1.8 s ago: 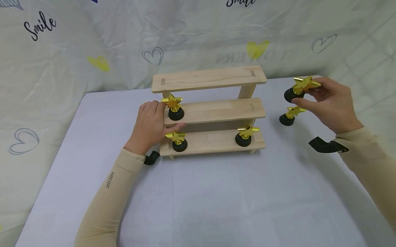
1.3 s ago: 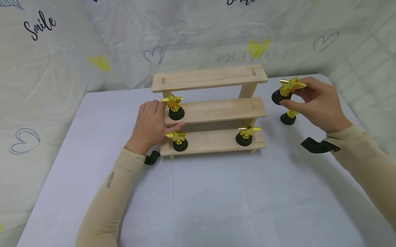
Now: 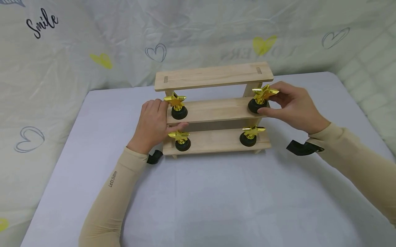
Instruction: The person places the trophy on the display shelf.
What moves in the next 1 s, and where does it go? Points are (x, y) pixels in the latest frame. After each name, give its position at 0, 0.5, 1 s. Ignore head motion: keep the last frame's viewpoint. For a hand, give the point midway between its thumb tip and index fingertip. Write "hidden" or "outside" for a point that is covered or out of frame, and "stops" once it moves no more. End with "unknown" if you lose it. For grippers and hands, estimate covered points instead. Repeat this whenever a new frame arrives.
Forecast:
gold star trophy with black base: (261, 99) (253, 100) (252, 100)
right hand: (268, 105) (261, 106) (258, 105)

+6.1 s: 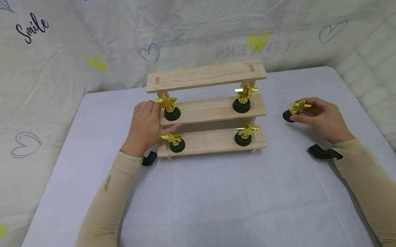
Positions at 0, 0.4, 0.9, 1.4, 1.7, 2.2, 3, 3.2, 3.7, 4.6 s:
gold star trophy with black base: (295, 111) (295, 111) (295, 111) (295, 111) (295, 111) (296, 110) (300, 98) (302, 93) (295, 84) hidden
right hand: (301, 112) (301, 115) (300, 116) (300, 116) (300, 115) (302, 114) (306, 103) (307, 99) (301, 89) unknown

